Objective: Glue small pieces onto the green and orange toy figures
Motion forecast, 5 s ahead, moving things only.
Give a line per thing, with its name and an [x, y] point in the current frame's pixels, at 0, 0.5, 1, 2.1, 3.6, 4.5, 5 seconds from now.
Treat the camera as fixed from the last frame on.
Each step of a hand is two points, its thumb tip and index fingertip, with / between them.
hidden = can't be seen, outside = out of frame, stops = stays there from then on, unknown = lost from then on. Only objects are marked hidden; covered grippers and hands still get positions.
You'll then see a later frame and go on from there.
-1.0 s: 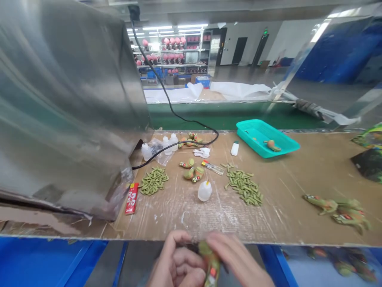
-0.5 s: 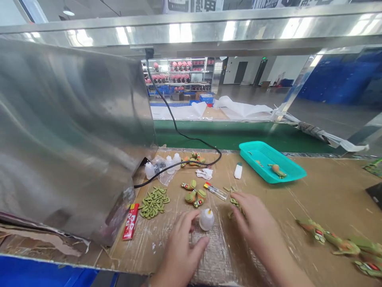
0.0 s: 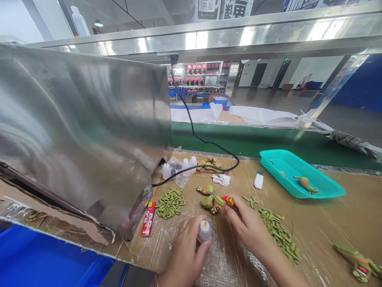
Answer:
small white glue bottle with yellow nozzle: [204, 231] [207, 229] [210, 229] stops
clear lighter with red and yellow top: [230, 203] [219, 226] [217, 224] [217, 220] stops
left hand: [204, 240]/[205, 218] [207, 241]/[211, 220] [208, 244]/[210, 222] [208, 245]/[209, 224] [208, 245]/[209, 226] [208, 245]/[208, 225] [208, 244]/[207, 223]
right hand: [225, 205]/[220, 199] [217, 214]/[217, 226] [213, 213]/[214, 219] [213, 213]/[218, 216] [214, 215]/[218, 217] [213, 213]/[216, 217] [211, 212]/[217, 216]

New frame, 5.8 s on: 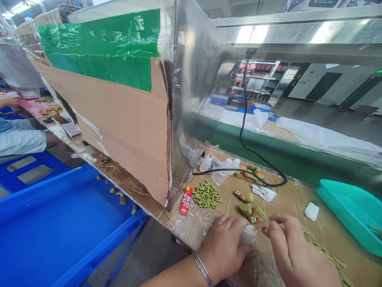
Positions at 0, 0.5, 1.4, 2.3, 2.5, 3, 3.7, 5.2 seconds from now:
clear lighter with red and yellow top: [266, 230] [265, 229] [266, 231] [350, 271] [320, 261] [267, 230] stops
left hand: [251, 249]/[254, 229] [252, 249]/[254, 229] [251, 248]/[254, 230] [248, 243]/[251, 220] [247, 243]/[253, 221] stops
right hand: [271, 221]/[271, 225] [269, 219]/[272, 224] [274, 223]/[272, 225] [351, 266]/[333, 247] [313, 250]/[295, 249] [274, 225]/[269, 227] stops

